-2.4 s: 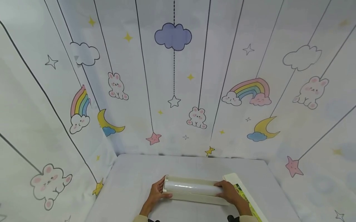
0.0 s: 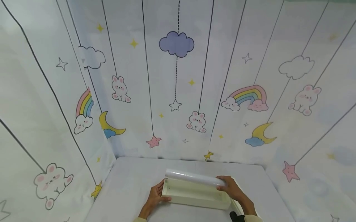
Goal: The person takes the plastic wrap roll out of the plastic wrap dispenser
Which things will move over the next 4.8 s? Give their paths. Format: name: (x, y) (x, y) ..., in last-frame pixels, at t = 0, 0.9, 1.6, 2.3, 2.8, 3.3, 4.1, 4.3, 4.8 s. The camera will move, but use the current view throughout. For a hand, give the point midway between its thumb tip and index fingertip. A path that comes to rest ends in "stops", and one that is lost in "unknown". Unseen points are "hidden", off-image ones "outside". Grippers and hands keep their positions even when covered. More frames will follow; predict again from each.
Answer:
white plastic wrap roll: (196, 178) (195, 175) (196, 166) (194, 165) (194, 165) (193, 166) (193, 169) stops
right hand: (218, 184) (217, 178) (217, 169) (215, 167) (214, 168) (213, 171) (213, 173) stops

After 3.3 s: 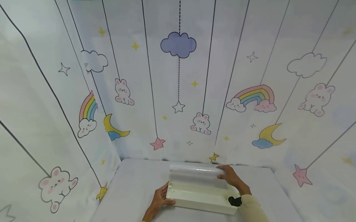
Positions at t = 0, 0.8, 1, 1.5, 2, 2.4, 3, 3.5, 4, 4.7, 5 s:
white plastic wrap roll: (197, 169) (198, 172) (198, 173) (196, 174) stops

